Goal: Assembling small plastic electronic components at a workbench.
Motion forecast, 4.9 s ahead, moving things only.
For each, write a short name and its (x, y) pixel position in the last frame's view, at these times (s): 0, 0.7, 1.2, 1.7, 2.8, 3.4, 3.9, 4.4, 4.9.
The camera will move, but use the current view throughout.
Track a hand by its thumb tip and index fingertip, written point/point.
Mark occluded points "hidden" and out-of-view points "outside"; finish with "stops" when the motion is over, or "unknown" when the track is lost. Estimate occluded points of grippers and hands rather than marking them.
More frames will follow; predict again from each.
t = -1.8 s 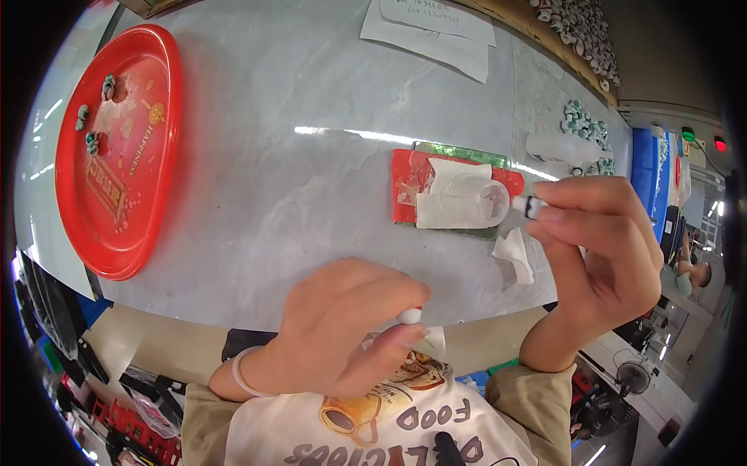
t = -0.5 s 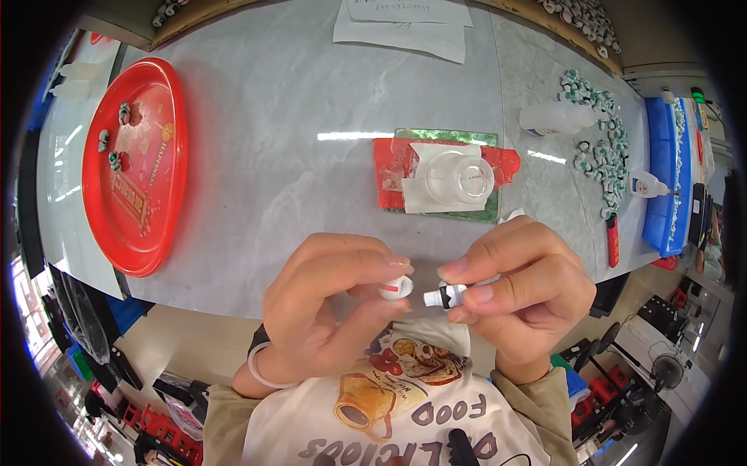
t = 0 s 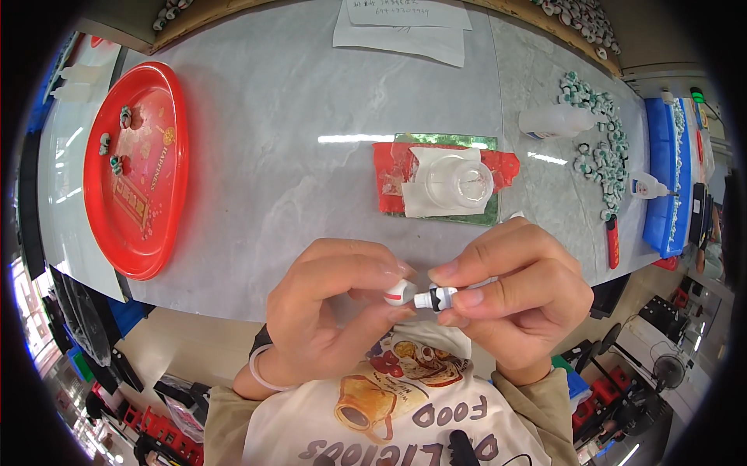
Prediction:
white figurine head with red stripe: (399, 292) (402, 294) (403, 294) (403, 295) (403, 294) (427, 298) (430, 305) (401, 330) (340, 324)
figurine body with black band: (438, 299) (427, 296) (423, 294) (422, 296) (417, 295) (443, 295) (441, 304) (408, 324) (451, 345)
left hand: (402, 300)/(390, 270) (407, 298)/(402, 275) (395, 286)/(400, 279) (398, 296)/(400, 282) (393, 295)/(395, 288) (425, 305)/(423, 295) (417, 304)/(421, 298) (417, 337)/(393, 308) (344, 360)/(350, 301)
right hand: (429, 319)/(470, 303) (431, 306)/(451, 301) (418, 304)/(446, 302) (421, 304)/(447, 308) (425, 293)/(447, 303) (435, 310)/(439, 280) (435, 321)/(436, 303) (405, 336)/(407, 315) (422, 366)/(445, 320)

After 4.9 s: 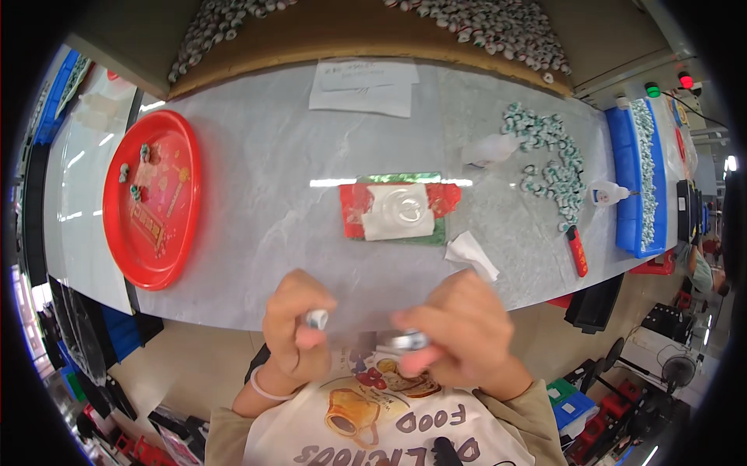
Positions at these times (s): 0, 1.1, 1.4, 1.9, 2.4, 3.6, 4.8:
white figurine head with red stripe: (316, 319) (366, 310) (367, 312) (368, 308) (372, 313) (379, 311) (368, 294)
figurine body with black band: (409, 340) (390, 312) (388, 310) (389, 308) (383, 311) (389, 309) (361, 307)
left hand: (317, 343)/(327, 305) (384, 333)/(359, 296) (387, 336)/(362, 301) (385, 331)/(360, 300) (381, 320)/(361, 307) (385, 313)/(371, 303) (365, 324)/(377, 278)
right hand: (385, 359)/(401, 318) (373, 339)/(403, 293) (381, 328)/(403, 295) (385, 321)/(402, 297) (379, 322)/(394, 301) (380, 322)/(401, 298) (539, 197)/(553, 175)

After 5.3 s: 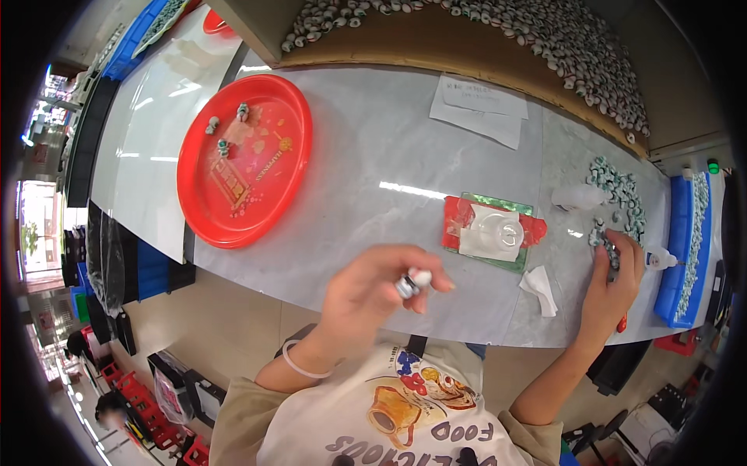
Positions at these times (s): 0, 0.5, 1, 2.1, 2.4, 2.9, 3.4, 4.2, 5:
white figurine head with red stripe: (420, 278) (381, 254) (363, 238) (435, 277) (437, 276) (438, 289) (228, 133) hidden hidden
figurine body with black band: (406, 287) (363, 257) (346, 239) (434, 290) (435, 290) (433, 298) (231, 142) hidden hidden
left hand: (406, 297)/(439, 261) (343, 260)/(397, 241) (309, 232)/(370, 216) (438, 315)/(442, 263) (444, 321)/(439, 263) (441, 319)/(448, 275) (227, 143)/(222, 120) (325, 34)/(333, 29) (357, 30)/(357, 22)
right hand: (607, 250)/(614, 238) (605, 248)/(615, 244) (609, 248)/(616, 246) (616, 248)/(625, 240) (618, 248)/(624, 240) (619, 250)/(622, 242) (618, 251)/(621, 244) (618, 256)/(623, 245) (609, 259)/(615, 253)

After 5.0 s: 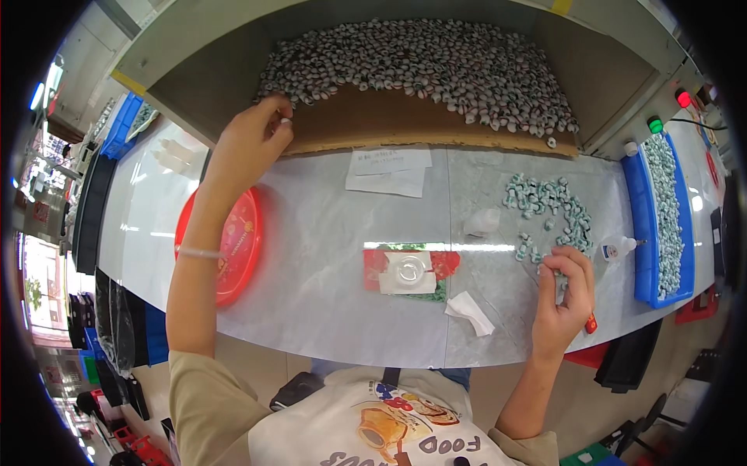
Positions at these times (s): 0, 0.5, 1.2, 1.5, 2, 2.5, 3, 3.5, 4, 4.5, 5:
white figurine head with red stripe: (286, 121) (364, 325) (396, 352) (395, 353) (397, 350) (400, 350) (398, 348) (391, 343) (376, 331) stops
figurine body with black band: hidden (542, 256) (428, 261) (426, 261) (427, 262) (423, 265) (423, 265) (452, 274) (439, 305) (399, 337) (387, 338)
left hand: (286, 130)/(287, 122) (371, 340)/(365, 317) (398, 371)/(398, 344) (398, 371)/(398, 343) (399, 369)/(398, 340) (402, 368)/(400, 341) (400, 368)/(398, 341) (394, 364)/(395, 336) (378, 351)/(377, 318) stops
right hand: (549, 269)/(552, 260) (546, 266)/(550, 253) (439, 265)/(434, 252) (440, 265)/(432, 254) (443, 270)/(432, 257) (441, 274)/(431, 260) (440, 272)/(430, 261) (453, 284)/(453, 273) (441, 311)/(444, 300) (396, 346)/(406, 336) (389, 346)/(394, 338)

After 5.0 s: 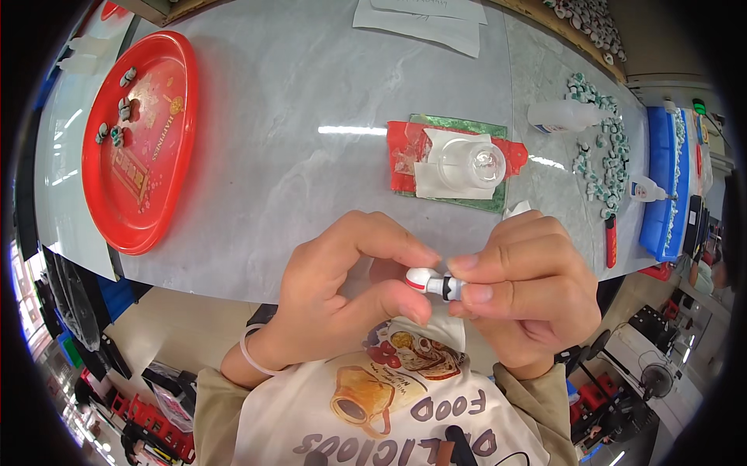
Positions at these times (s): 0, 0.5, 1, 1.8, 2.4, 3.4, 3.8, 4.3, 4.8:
white figurine head with red stripe: (420, 280) (417, 277) (413, 274) (419, 272) (417, 270) (421, 305) (408, 292) (397, 286) (417, 297)
figurine body with black band: (449, 288) (438, 282) (431, 278) (437, 275) (437, 270) (436, 299) (428, 295) (441, 290) (456, 304)
left hand: (434, 312)/(417, 256) (437, 337)/(410, 259) (427, 293)/(412, 259) (437, 298)/(414, 261) (435, 300)/(420, 259) (437, 312)/(407, 287) (419, 298)/(403, 285) (412, 302)/(400, 280) (440, 331)/(431, 276)
right hand: (443, 297)/(479, 296) (434, 295)/(461, 292) (442, 288)/(460, 279) (449, 282)/(461, 277) (449, 272)/(470, 280) (431, 314)/(430, 302) (417, 310)/(422, 293) (417, 311)/(440, 276) (431, 343)/(454, 285)

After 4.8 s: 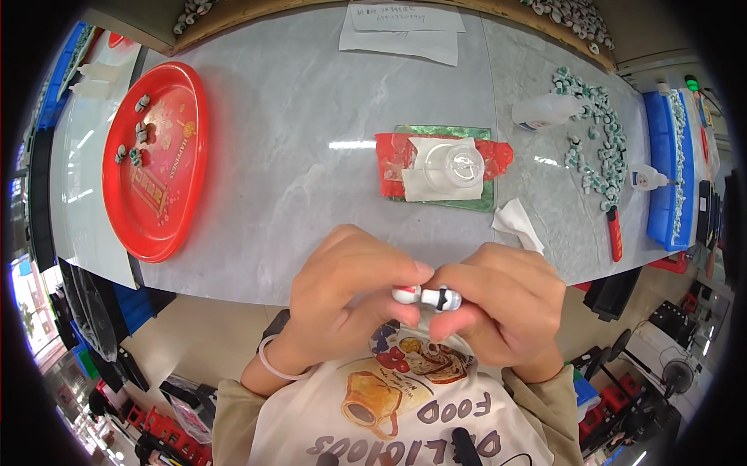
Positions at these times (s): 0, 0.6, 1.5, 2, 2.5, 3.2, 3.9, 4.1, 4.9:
white figurine head with red stripe: (406, 294) (413, 294) (412, 279) (416, 288) (420, 297) (422, 288) (414, 265) stops
figurine body with black band: (444, 299) (439, 293) (431, 285) (432, 289) (433, 298) (435, 287) (433, 264) stops
left hand: (430, 325)/(419, 273) (431, 306)/(424, 274) (423, 298)/(415, 263) (416, 297)/(423, 269) (413, 297)/(424, 279) (415, 289)/(425, 272) (422, 276)/(411, 254) stops
right hand: (421, 336)/(443, 282) (426, 319)/(456, 272) (432, 291)/(452, 269) (434, 290)/(450, 270) (430, 306)/(448, 281) (431, 299)/(448, 276) outside outside outside

